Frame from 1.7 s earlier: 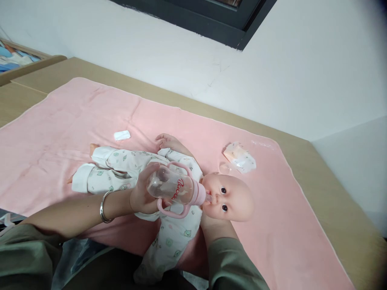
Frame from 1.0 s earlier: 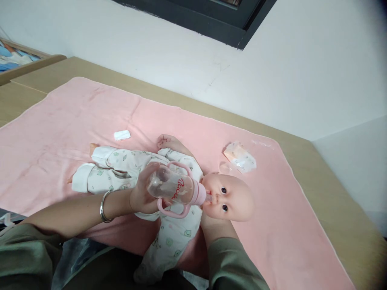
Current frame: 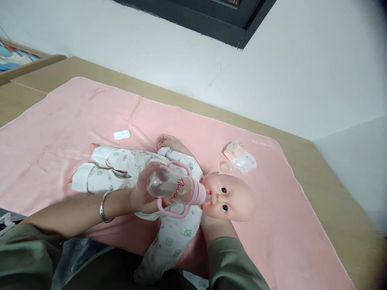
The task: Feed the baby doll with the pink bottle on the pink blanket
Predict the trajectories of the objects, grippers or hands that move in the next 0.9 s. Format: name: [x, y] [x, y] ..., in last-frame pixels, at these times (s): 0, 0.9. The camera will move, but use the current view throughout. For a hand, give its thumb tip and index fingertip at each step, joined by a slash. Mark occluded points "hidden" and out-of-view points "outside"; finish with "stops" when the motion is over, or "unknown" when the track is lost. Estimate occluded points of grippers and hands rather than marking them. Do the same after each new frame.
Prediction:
right hand: [177, 174]/[167, 165] [169, 157]/[165, 160]

